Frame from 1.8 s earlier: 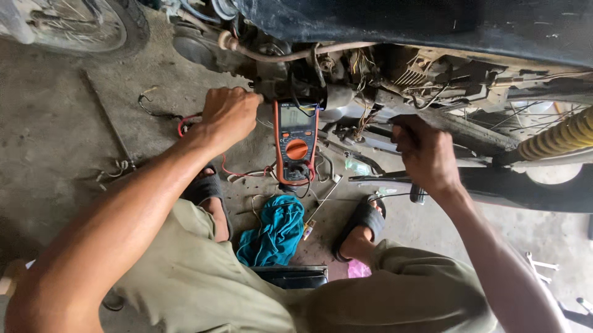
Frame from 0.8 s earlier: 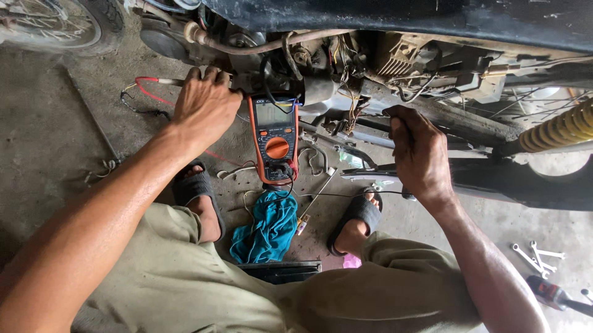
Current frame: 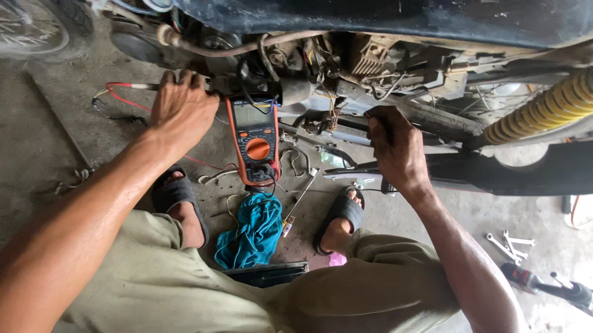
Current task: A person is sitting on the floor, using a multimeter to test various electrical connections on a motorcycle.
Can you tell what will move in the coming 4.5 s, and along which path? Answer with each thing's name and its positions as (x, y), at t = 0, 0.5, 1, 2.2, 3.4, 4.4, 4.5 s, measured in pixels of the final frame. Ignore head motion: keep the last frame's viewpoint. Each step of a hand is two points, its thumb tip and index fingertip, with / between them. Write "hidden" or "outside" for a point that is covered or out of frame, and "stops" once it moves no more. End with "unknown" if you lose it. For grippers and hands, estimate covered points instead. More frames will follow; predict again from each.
white multimeter probe with red lead: (155, 87) (264, 120) (303, 145) (306, 104) (335, 133) (328, 132) (327, 131)
multimeter probe with black lead: (387, 141) (387, 137) (382, 128) (386, 140) (371, 142) stops
yellowish wiring connector with wires: (331, 120) (331, 120) (331, 120) (336, 115) (337, 109) stops
left hand: (210, 103)/(209, 115) (271, 130)/(276, 121) (316, 133)/(330, 126) (331, 117)/(328, 117) (338, 131)/(339, 127) (341, 130)/(343, 120) (341, 131)/(343, 121)
right hand: (377, 123)/(369, 119) (373, 122)/(366, 119) (369, 117)/(362, 112) (383, 106)/(372, 109) (370, 113)/(361, 115) stops

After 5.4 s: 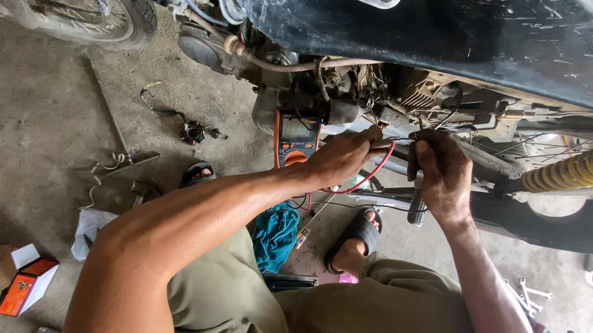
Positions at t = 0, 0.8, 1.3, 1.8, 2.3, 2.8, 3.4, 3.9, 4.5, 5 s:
white multimeter probe with red lead: (378, 144) (381, 147) (387, 114) (353, 85) (356, 119) (347, 120) (353, 92) (363, 76) (361, 86) (349, 83)
multimeter probe with black lead: (418, 173) (420, 173) (419, 171) (379, 178) (366, 173) (359, 170) (361, 170) (361, 165) (365, 174) (365, 169)
yellowish wiring connector with wires: (380, 128) (378, 129) (372, 118) (373, 143) (365, 152) (364, 150) (363, 149) (362, 138) (361, 145) (367, 139)
small black plug-in module: hidden hidden hidden (371, 157) (361, 165) (358, 162) (360, 161) (356, 152) stops
left hand: (386, 153)/(382, 150) (380, 153)/(378, 148) (377, 150)/(380, 130) (384, 126)/(375, 126) (373, 146)/(368, 141) (378, 151)/(368, 145) (373, 151)/(363, 144) (377, 130)/(374, 126) (375, 136)/(371, 129) (373, 134)/(367, 132)
right hand: (423, 147)/(410, 146) (429, 145)/(418, 144) (430, 144)/(423, 140) (385, 149)/(377, 147) (374, 147)/(364, 143) (366, 144)/(359, 140) (361, 135)/(359, 126) (367, 129)/(362, 123) (375, 138)/(364, 128) (368, 127)/(367, 117)

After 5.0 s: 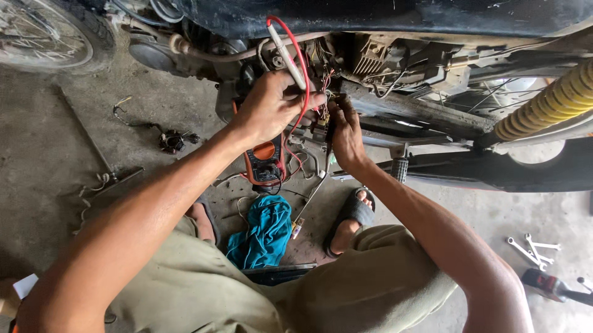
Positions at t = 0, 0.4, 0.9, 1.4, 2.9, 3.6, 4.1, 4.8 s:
white multimeter probe with red lead: (287, 58) (289, 59) (294, 60) (298, 57) (327, 107) (341, 109) (305, 86) hidden
multimeter probe with black lead: (329, 143) (329, 143) (325, 142) (326, 140) (333, 163) (298, 192) stops
yellowish wiring connector with wires: (322, 113) (322, 110) (321, 107) (323, 106) (323, 131) (325, 128) (308, 113) (292, 105)
small black plug-in module: (321, 132) (320, 130) (317, 127) (318, 125) (339, 140) (344, 142) (340, 196) (325, 227)
left hand: (320, 104)/(317, 104) (321, 103)/(317, 101) (319, 99)/(317, 98) (327, 96)/(319, 90) (332, 133)/(316, 146) (335, 132)/(319, 134) (307, 101)/(304, 122) (289, 92)/(288, 108)
right hand: (324, 101)/(325, 92) (323, 98)/(321, 89) (333, 103)/(322, 95) (330, 104)/(324, 93) (314, 151)/(325, 139) (330, 155)/(340, 129) (341, 214)/(348, 201) (324, 190)/(331, 193)

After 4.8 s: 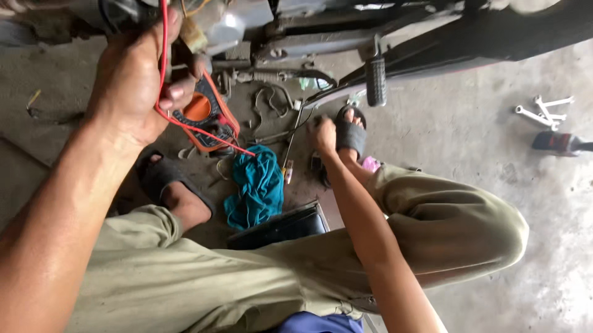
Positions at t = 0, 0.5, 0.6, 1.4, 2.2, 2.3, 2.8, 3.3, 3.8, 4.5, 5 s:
white multimeter probe with red lead: hidden hidden hidden outside outside outside outside outside outside outside (247, 159)
multimeter probe with black lead: (273, 137) (273, 137) (273, 137) (271, 143) (340, 67) (327, 60) (315, 58) (303, 57) (307, 52) (322, 3) outside
yellowish wiring connector with wires: (193, 35) (190, 44) (193, 50) (178, 43) (187, 26) (191, 24) (171, 26) (180, 29) (173, 28) outside outside
left hand: (176, 14)/(189, 41) (188, 29)/(189, 62) (190, 35)/(190, 65) (199, 23)/(197, 41) (205, 33)/(209, 30) (203, 34)/(207, 36) (194, 29)/(201, 36) (197, 30)/(202, 35) (204, 22)/(207, 31) (97, 18)/(141, 20) (260, 167)/(262, 143)
right hand: (305, 122)/(314, 123) (309, 136)/(317, 126) (301, 143)/(303, 133) (267, 154)/(264, 135) (359, 84)/(335, 67) (357, 77)/(323, 28) (301, 37)/(301, 19) (295, 28)/(290, 28) (291, 19)/(294, 19) outside outside

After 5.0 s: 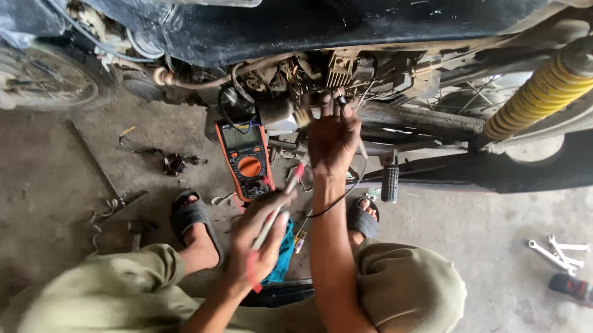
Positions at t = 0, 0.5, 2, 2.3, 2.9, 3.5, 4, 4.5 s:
white multimeter probe with red lead: (276, 211) (280, 176) (295, 135) (292, 139) (301, 146) (292, 167) (293, 166) (305, 167)
multimeter probe with black lead: (356, 135) (339, 133) (359, 134) (363, 134) (373, 137) (367, 159) (361, 162) (367, 164)
yellowish wiring connector with wires: (302, 116) (302, 116) (276, 119) (272, 122) (286, 132) (283, 147) (291, 146) (306, 149)
left hand: (283, 219)/(290, 203) (289, 196)/(289, 174) (301, 138)/(294, 109) (296, 135)/(297, 105) (314, 146)/(314, 113) (304, 170)/(302, 140) (307, 163)/(301, 149) (317, 165)/(310, 157)
right hand: (348, 117)/(351, 109) (337, 107)/(334, 99) (363, 125)/(359, 114) (369, 128)/(364, 115) (375, 129)/(371, 117) (355, 153)/(359, 145) (346, 169)/(350, 160) (351, 171)/(355, 163)

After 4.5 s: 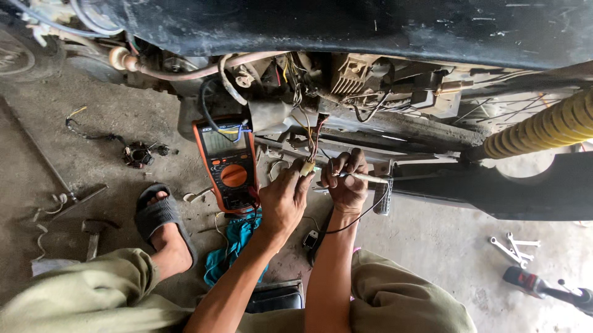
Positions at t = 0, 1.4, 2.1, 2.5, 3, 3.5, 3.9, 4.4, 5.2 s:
white multimeter probe with red lead: (298, 179) (297, 180) (294, 181) (293, 183) (284, 206) (289, 201) (296, 185) (291, 186) (197, 209)
multimeter probe with black lead: (365, 177) (365, 175) (364, 176) (366, 178) (372, 183) (377, 186) stops
yellowish wiring connector with wires: (307, 167) (303, 167) (300, 166) (300, 166) (308, 161) (308, 161) (308, 161) (303, 162) (310, 154)
left hand: (313, 178)/(305, 167) (309, 177)/(303, 163) (307, 176)/(302, 163) (306, 177)/(300, 161) (293, 200)/(296, 188) (299, 200)/(300, 184) (303, 184)/(303, 170) (303, 181)/(303, 165) (233, 190)/(237, 179)
right hand: (348, 184)/(352, 174) (351, 182)/(357, 172) (351, 183)/(357, 173) (353, 181)/(358, 172) (355, 180)/(361, 171) (358, 178)/(364, 170) stops

